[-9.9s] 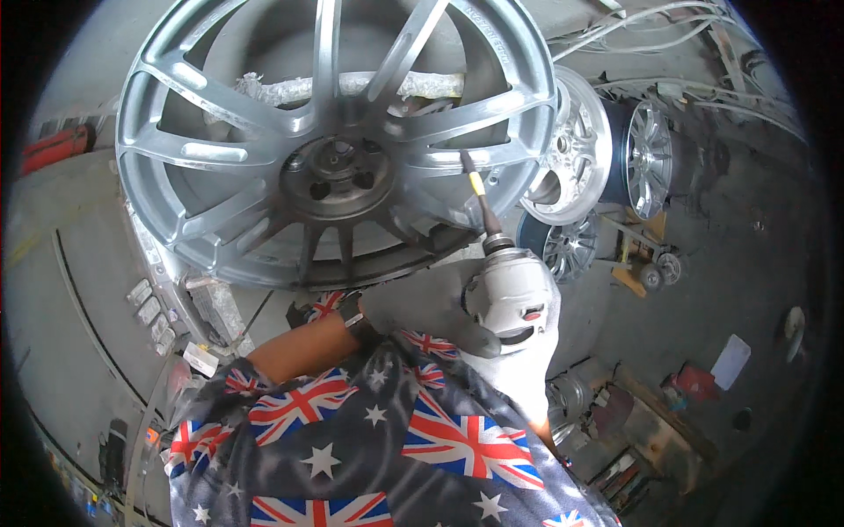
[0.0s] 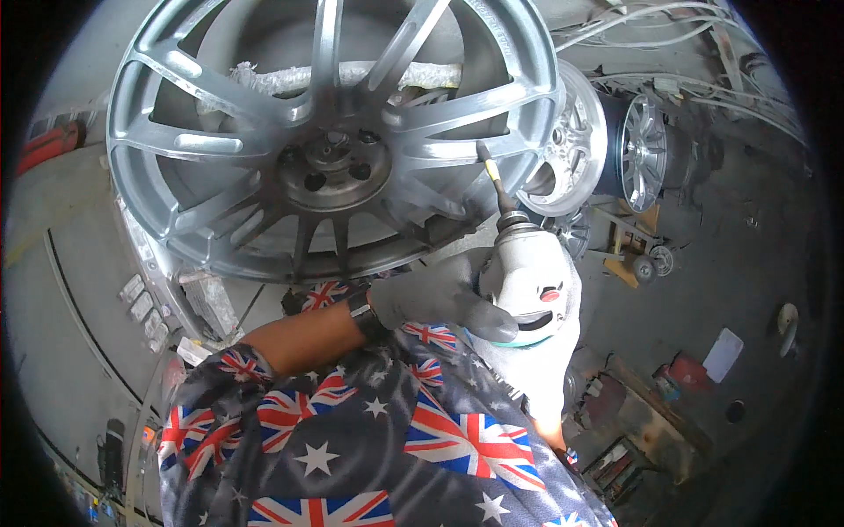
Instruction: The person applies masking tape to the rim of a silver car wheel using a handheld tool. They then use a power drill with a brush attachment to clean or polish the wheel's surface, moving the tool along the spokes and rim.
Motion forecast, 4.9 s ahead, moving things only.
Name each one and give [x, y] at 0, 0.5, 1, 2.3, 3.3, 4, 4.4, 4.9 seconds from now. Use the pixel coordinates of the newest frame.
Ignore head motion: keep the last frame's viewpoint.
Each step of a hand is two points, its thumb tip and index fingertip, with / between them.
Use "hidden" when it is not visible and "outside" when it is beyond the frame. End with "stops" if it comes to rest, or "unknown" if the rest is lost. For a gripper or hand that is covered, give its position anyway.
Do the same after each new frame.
grey rotary grinder with sanding tip: [526, 274] [473, 280] [524, 274] [476, 276] [475, 279] [514, 276] [479, 285] [526, 274]
left hand: [508, 343]/[539, 266] [461, 357]/[494, 273] [509, 335]/[539, 274] [469, 345]/[496, 273] [463, 346]/[494, 270] [494, 346]/[522, 262] [470, 360]/[501, 276] [512, 341]/[536, 261]

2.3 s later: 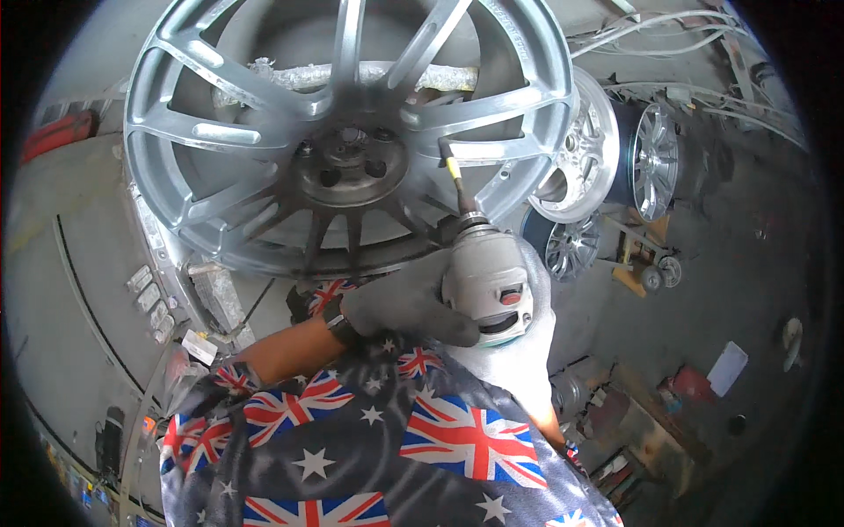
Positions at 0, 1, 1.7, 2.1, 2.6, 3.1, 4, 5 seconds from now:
grey rotary grinder with sanding tip: [487, 275] [486, 279] [524, 277] [490, 285] [537, 275] [491, 283] [487, 284] [480, 282]
left hand: [478, 344]/[507, 273] [472, 346]/[504, 271] [503, 347]/[533, 264] [479, 360]/[512, 277] [521, 342]/[547, 263] [477, 362]/[508, 269] [473, 361]/[505, 273] [471, 352]/[499, 277]
right hand: [453, 314]/[526, 242] [459, 312]/[524, 246] [488, 303]/[543, 239] [473, 262]/[526, 195] [488, 260]/[537, 194] [489, 325]/[537, 256] [467, 304]/[501, 238] [474, 315]/[491, 263]

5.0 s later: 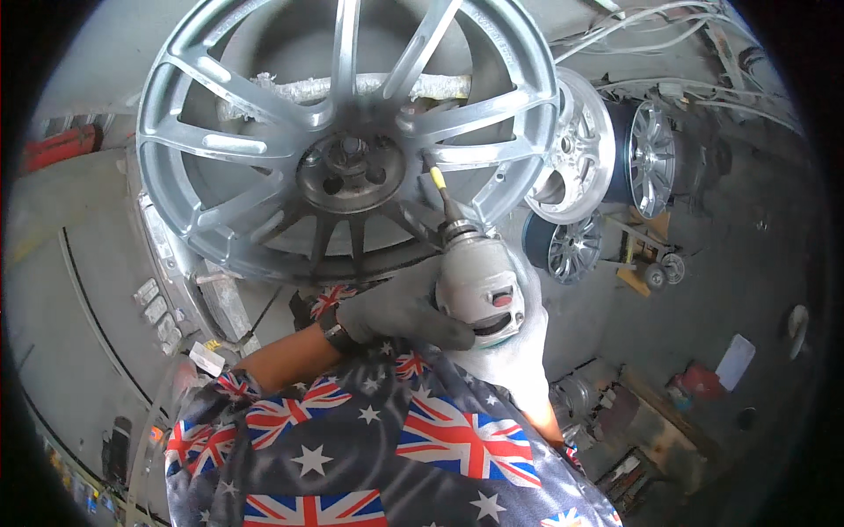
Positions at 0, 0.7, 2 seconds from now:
grey rotary grinder with sanding tip: [477, 279] [564, 328] [556, 341]
large silver multi-spoke car wheel: [350, 158] [350, 158] [336, 122]
left hand: [471, 346]/[497, 274] [149, 50]/[120, 38] [207, 235]/[202, 218]
right hand: [474, 312]/[488, 261] [513, 344]/[565, 319] [515, 355]/[557, 333]

